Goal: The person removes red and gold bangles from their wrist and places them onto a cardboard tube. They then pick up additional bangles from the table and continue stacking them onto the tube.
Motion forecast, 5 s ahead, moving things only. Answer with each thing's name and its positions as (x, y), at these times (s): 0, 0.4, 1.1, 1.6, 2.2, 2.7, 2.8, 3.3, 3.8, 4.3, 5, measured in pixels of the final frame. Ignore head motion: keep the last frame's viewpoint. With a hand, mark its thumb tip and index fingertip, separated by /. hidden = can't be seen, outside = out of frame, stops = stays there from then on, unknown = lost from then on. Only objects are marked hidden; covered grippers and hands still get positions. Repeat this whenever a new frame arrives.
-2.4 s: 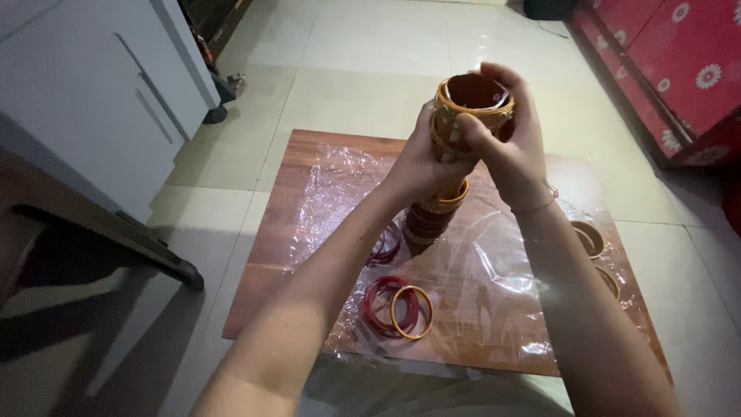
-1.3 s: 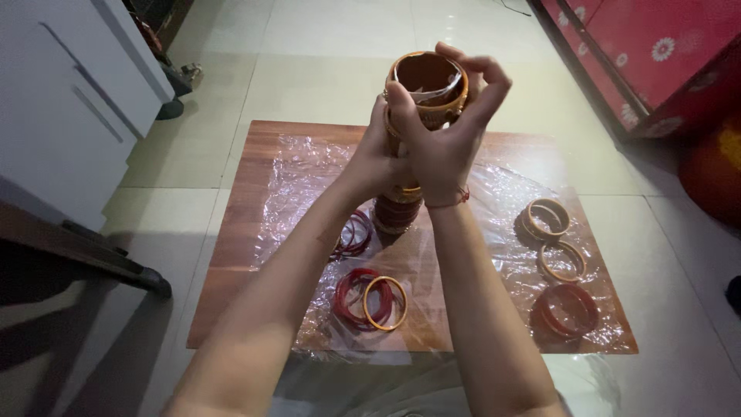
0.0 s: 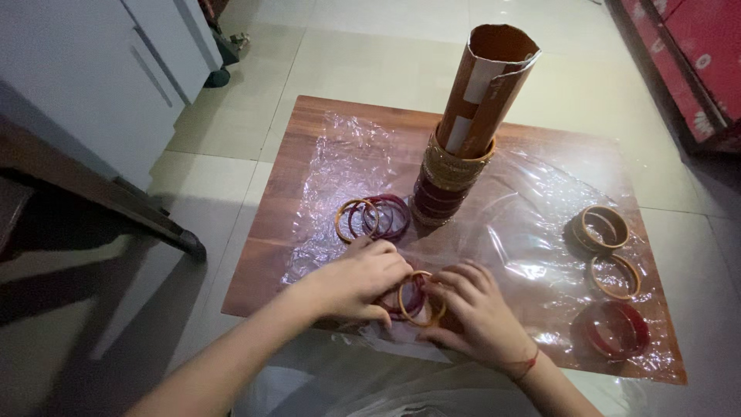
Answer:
red and gold bangle set: (413, 298) (402, 295) (400, 289) (423, 272) (458, 308) (473, 312) (476, 311) (489, 286) (449, 281) (512, 325) outside
red and gold bangle set: (373, 220) (373, 220) (373, 220) (373, 220) (374, 222) (387, 220) (386, 220) (382, 247) (415, 288) (493, 311) (738, 340)
plain red bangle set: (615, 330) (615, 330) (615, 330) (615, 330) (615, 330) (615, 330) (615, 330) (615, 330) (615, 330) (615, 330) (605, 299)
left hand: (390, 330)/(414, 275) (377, 324)/(398, 268) (374, 303)/(378, 280) (401, 334)/(367, 235) (374, 264)/(360, 228) (381, 233)/(379, 219) (387, 254)/(385, 221) (373, 260)/(375, 249) (398, 284)/(419, 263) (456, 272)/(466, 229) (590, 349)/(606, 336)
right hand: (423, 334)/(430, 284) (411, 326)/(405, 286) (407, 326)/(401, 297) (422, 288)/(417, 285) (493, 287)/(442, 276) (504, 296)/(459, 288) (509, 294)/(462, 285) (496, 283)/(461, 266) (409, 315)/(420, 268) (530, 308)/(481, 291) outside/(706, 310)

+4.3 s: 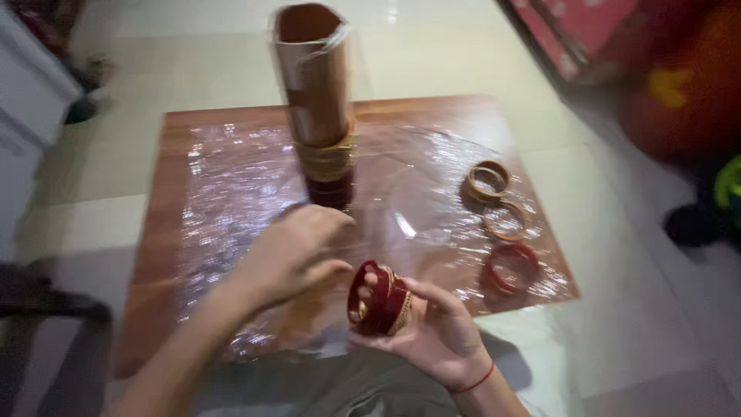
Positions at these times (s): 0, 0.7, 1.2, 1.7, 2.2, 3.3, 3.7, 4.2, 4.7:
red and gold bangle set: (394, 306) (579, 294) (474, 296) (399, 303) (404, 311) (415, 309) (416, 294) (408, 294) (400, 290)
red and gold bangle set: (372, 298) (565, 269) (455, 276) (379, 286) (384, 296) (391, 303) (389, 285) (380, 285) (371, 282)
plain red bangle set: (512, 269) (500, 250) (421, 250) (360, 267) (368, 278) (327, 288) stops
left hand: (346, 265)/(347, 220) (497, 298)/(508, 282) (421, 260)/(422, 259) (366, 252)/(362, 273) (373, 287)/(369, 276) (347, 292)/(347, 275) (352, 303)/(363, 284) (342, 312)/(360, 281) (342, 308)/(352, 280)
right hand: (415, 282)/(372, 277) (674, 286)/(565, 241) (519, 268)/(446, 262) (442, 268)/(369, 272) (446, 278)/(374, 280) (421, 304)/(379, 291) (368, 322)/(366, 293) (358, 319)/(360, 298) (349, 313)/(355, 288)

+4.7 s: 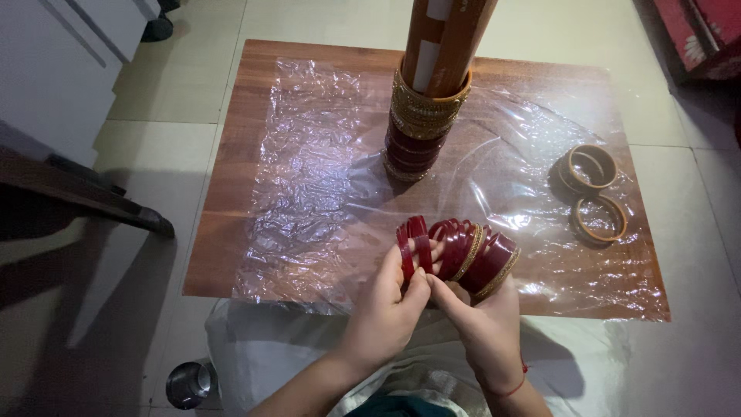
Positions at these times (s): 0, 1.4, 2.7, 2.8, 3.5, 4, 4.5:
red and gold bangle set: (492, 265) (496, 266) (492, 267) (493, 267) (493, 271) (514, 277) (534, 285)
red and gold bangle set: (463, 250) (467, 254) (469, 257) (469, 257) (469, 258) (492, 264) (525, 262)
plain red bangle set: (415, 247) (408, 252) (408, 252) (408, 252) (413, 253) (423, 267) (408, 230)
left hand: (424, 271)/(437, 244) (411, 262)/(430, 243) (414, 262)/(431, 244) (414, 262)/(431, 244) (419, 266)/(436, 247) (417, 254)/(437, 242) (434, 246)/(443, 241)
right hand: (429, 278)/(439, 253) (459, 277)/(445, 257) (457, 275)/(453, 257) (457, 276)/(454, 256) (452, 281)/(454, 258) (501, 276)/(486, 253) (603, 280)/(531, 231)

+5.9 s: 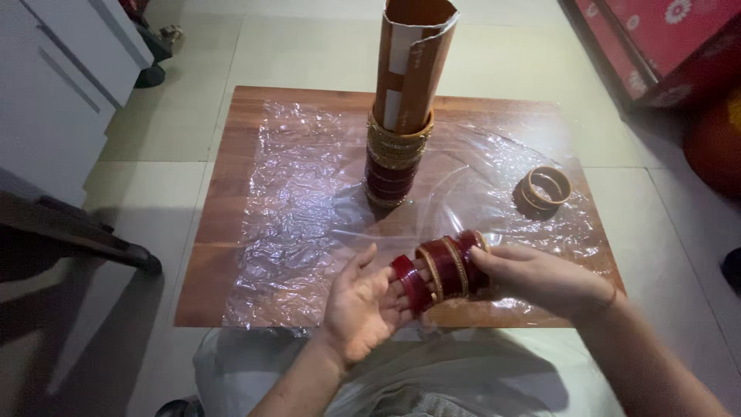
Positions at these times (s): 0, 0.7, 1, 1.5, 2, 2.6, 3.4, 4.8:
red and gold bangle set: (472, 262) (441, 249) (446, 255) (413, 251) (404, 251) (435, 261) (430, 284) (412, 16)
red and gold bangle set: (448, 268) (417, 254) (421, 257) (386, 255) (368, 259) (399, 262) stops
plain red bangle set: (410, 284) (386, 263) (389, 256) (358, 249) (326, 252) (336, 266) stops
narrow gold bangle: (430, 273) (402, 259) (405, 255) (373, 249) (347, 261) (360, 252) stops
left hand: (368, 250)/(423, 265) (417, 277)/(414, 258) (416, 269)/(414, 255) (392, 265)/(393, 254) (342, 247)/(314, 242) (438, 313)/(420, 217) (451, 326)/(432, 242) (441, 89)/(401, 43)
right hand: (474, 252)/(443, 269) (435, 273)/(426, 251) (437, 274)/(428, 258) (402, 272)/(400, 261) (395, 270)/(405, 259) (427, 283)/(416, 264) (442, 303)/(435, 218) (413, 87)/outside

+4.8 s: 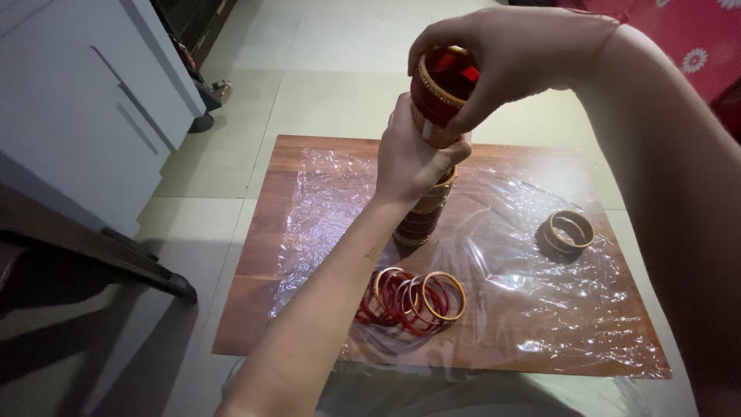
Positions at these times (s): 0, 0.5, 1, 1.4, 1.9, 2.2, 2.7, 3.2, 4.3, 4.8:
red and gold bangle set: (447, 85) (442, 90) (434, 114) (440, 115) (442, 116) (444, 109) (443, 110) (448, 110) (433, 165) (433, 165)
red and gold bangle set: (431, 301) (431, 301) (431, 301) (431, 301) (431, 301) (431, 301) (431, 301) (431, 301) (428, 302) (415, 298)
plain red bangle set: (377, 301) (377, 301) (377, 301) (377, 301) (377, 301) (377, 301) (377, 301) (377, 301) (377, 301) (344, 299)
left hand: (472, 143)/(436, 102) (474, 144)/(444, 102) (473, 138)/(423, 106) (472, 139)/(417, 95) (473, 144)/(423, 85) (475, 145)/(423, 76) (472, 140)/(427, 94) (473, 141)/(429, 98) (396, 270)/(372, 223) (351, 279)/(348, 273)
right hand: (447, 143)/(423, 69) (455, 144)/(416, 83) (455, 153)/(418, 94) (431, 85)/(443, 30) (444, 87)/(445, 67) (458, 104)/(471, 77) (466, 108)/(476, 91) (460, 108)/(489, 90) (433, 347)/(440, 294) (417, 331)/(424, 307)

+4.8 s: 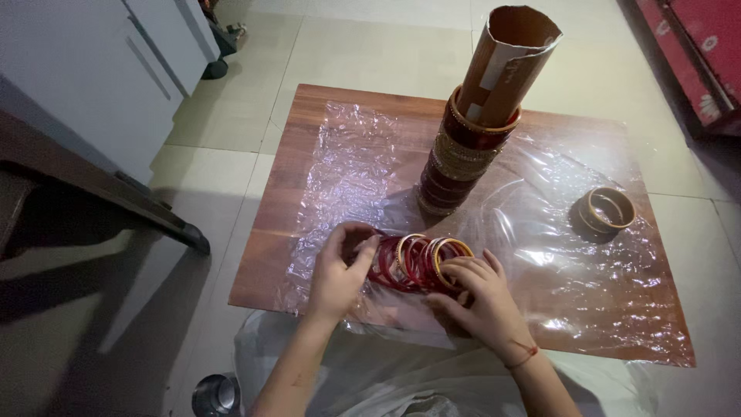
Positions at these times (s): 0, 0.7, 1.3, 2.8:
red and gold bangle set: (441, 264) (475, 262) (480, 269) (570, 178)
narrow gold bangle: (412, 257) (426, 260) (442, 264) (442, 264)
left hand: (374, 241)/(371, 234) (485, 307)/(480, 221) (504, 311)/(480, 231) (525, 230)/(460, 115)
right hand: (436, 296)/(445, 274) (469, 272)/(459, 266) (500, 272)/(469, 257) (551, 217)/(547, 202)

